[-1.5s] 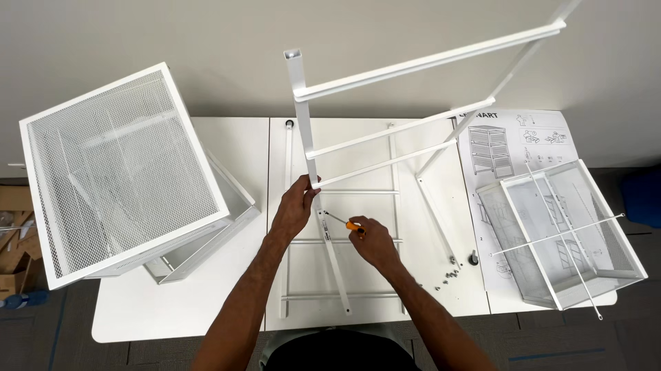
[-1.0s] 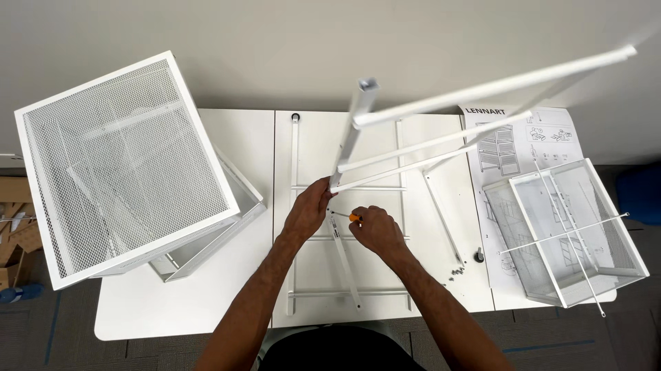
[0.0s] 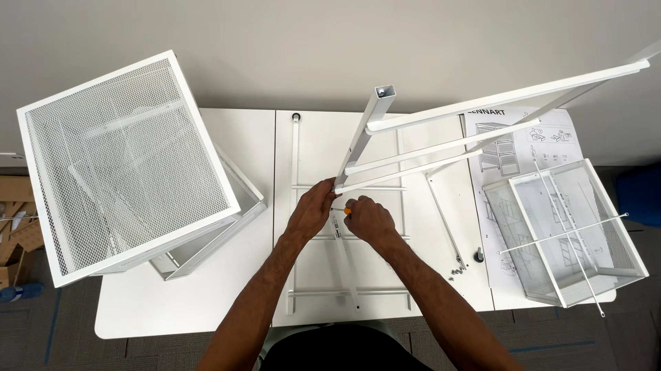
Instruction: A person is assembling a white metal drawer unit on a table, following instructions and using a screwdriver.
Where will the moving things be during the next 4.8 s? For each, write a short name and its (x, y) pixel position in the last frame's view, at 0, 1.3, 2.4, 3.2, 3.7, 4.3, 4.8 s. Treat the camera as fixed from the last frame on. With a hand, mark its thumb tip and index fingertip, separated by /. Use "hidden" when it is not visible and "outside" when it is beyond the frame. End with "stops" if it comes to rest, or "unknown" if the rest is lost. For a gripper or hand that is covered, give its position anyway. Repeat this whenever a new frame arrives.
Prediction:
white metal side frame with rails and crossbars: (442, 146) (436, 143) (434, 141) (422, 129) (421, 127) (441, 157) (423, 185)
orange-handled screwdriver: (347, 210) (346, 198) (348, 200) (337, 199) (342, 203) (349, 222) (349, 250)
left hand: (335, 193)/(340, 185) (335, 192)/(339, 183) (336, 193)/(339, 184) (327, 184)/(330, 178) (330, 190)/(332, 183) (335, 212)/(338, 200) (331, 253)/(331, 243)
right hand: (352, 217)/(350, 208) (336, 204)/(344, 191) (348, 201)/(351, 192) (341, 201)/(334, 191) (337, 206)/(356, 203) (358, 229)/(350, 218) (362, 256)/(355, 246)

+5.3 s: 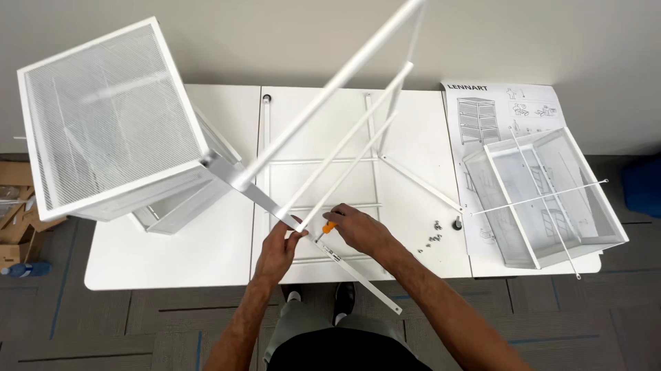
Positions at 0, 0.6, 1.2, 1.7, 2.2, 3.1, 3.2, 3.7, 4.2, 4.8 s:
white metal side frame with rails and crossbars: (346, 142) (356, 142) (361, 141) (343, 133) (293, 99) (297, 85) (300, 88) (314, 98) (310, 90) (307, 86)
orange-handled screwdriver: (327, 229) (326, 238) (330, 241) (324, 228) (325, 198) (335, 192) (334, 191) (330, 189) (326, 188) (318, 189)
left hand: (302, 231)/(299, 223) (315, 233)/(308, 226) (322, 247)/(318, 242) (313, 233)/(312, 219) (307, 201)/(302, 193) (321, 193)/(313, 186) (320, 194)/(313, 189) (310, 196)/(315, 184) (307, 192)/(312, 179) (305, 192)/(309, 180)
right hand: (338, 227)/(329, 219) (328, 245)/(332, 236) (328, 250)/(339, 242) (322, 237)/(329, 226) (323, 206)/(329, 195) (340, 200)/(340, 190) (337, 199)/(337, 188) (319, 199)/(327, 190) (319, 194)/(338, 200) (330, 190)/(331, 185)

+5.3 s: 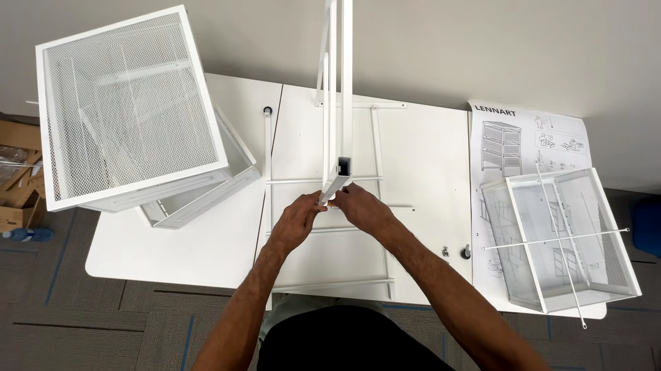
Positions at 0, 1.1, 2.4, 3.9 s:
white metal side frame with rails and crossbars: (335, 98) (332, 100) (333, 102) (313, 111)
orange-handled screwdriver: (334, 201) (332, 195) (330, 200) (402, 241)
left hand: (320, 206)/(325, 194) (321, 209)/(324, 195) (323, 208)/(323, 196) (312, 207)/(309, 211)
right hand: (338, 205)/(342, 204) (341, 207)/(346, 201) (338, 208)/(341, 202) (406, 222)/(413, 214)

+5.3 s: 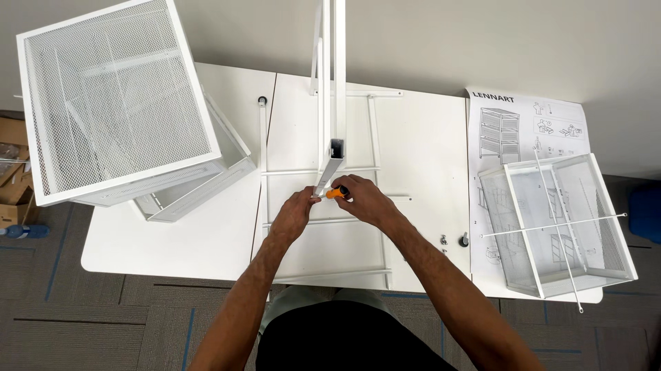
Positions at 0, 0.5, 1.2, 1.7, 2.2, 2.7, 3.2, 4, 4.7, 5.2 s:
white metal side frame with rails and crossbars: (328, 91) (326, 91) (329, 91) (330, 88) (333, 90) (331, 85) (332, 90) (328, 80) (324, 74) (324, 69)
right hand: (338, 199)/(335, 188) (328, 198)/(341, 192) (338, 194)/(337, 193) (332, 197)/(327, 191) (331, 203)/(341, 191) (332, 197)/(335, 187) (328, 199)/(340, 189) (338, 202)/(333, 193) (325, 195)/(338, 194) (324, 194)/(344, 196)

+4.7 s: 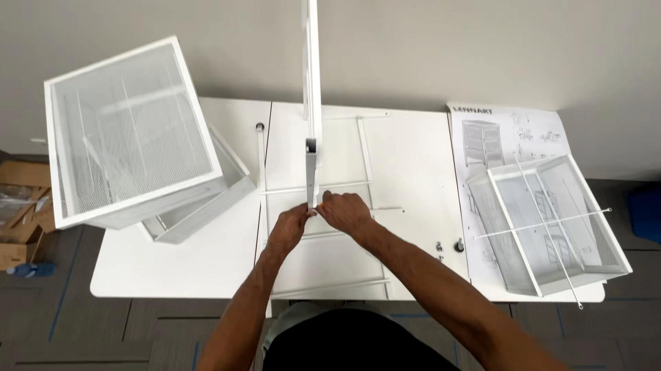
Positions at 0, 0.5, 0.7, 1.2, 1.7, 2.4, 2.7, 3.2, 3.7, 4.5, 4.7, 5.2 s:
white metal side frame with rails and crossbars: (312, 98) (311, 95) (310, 97) (272, 103) (286, 108) (362, 126) (379, 117) (388, 129) (408, 117) (403, 97) (406, 102) (415, 99)
orange-handled screwdriver: (323, 204) (325, 208) (347, 192) (413, 223) (422, 236) (423, 238) (402, 256) (387, 258) (410, 251) (418, 243) (416, 244) (427, 246)
left hand: (309, 212)/(313, 205) (313, 214)/(310, 210) (317, 208)/(309, 206) (289, 206)/(285, 197) (272, 206)/(271, 204) (290, 173)/(289, 173) (307, 143)/(305, 137) (328, 132)/(325, 127) (344, 131)/(344, 126) (338, 131)/(338, 117) (343, 129)/(342, 116) (351, 136)/(335, 107)
right hand: (319, 207)/(332, 206) (318, 206)/(337, 207) (346, 196)/(358, 195) (406, 233)/(406, 230) (403, 231)/(407, 239) (410, 240)/(414, 244) (387, 262)/(394, 270) (372, 264)/(378, 273) (400, 254)/(404, 264) (407, 244)/(417, 248) (405, 245)/(415, 250) (417, 241)/(427, 247)

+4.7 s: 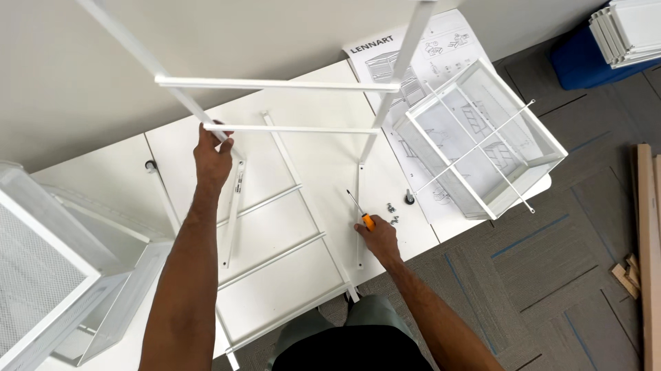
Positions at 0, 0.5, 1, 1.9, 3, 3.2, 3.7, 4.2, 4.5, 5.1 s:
orange-handled screwdriver: (366, 217) (374, 220) (401, 234) (417, 232) (394, 225) (400, 222) (412, 175) (384, 167) (380, 164) (374, 164)
small metal screw: hidden hidden hidden (377, 215) (371, 210) (370, 200) (380, 169) (365, 169) stops
left hand: (231, 140)/(220, 126) (241, 146)/(206, 120) (346, 242)/(344, 238) (371, 219)/(376, 211) (367, 206)/(372, 205) (355, 203)/(357, 199) (342, 140)/(330, 121) (342, 134)/(332, 117) stops
right hand: (354, 226)/(368, 222) (362, 222)/(376, 220) (402, 240)/(400, 235) (424, 238)/(417, 231) (404, 230)/(394, 224) (411, 230)/(399, 219) (423, 184)/(413, 172) (395, 172)/(390, 163) (391, 170)/(387, 161) (386, 168)/(377, 162)

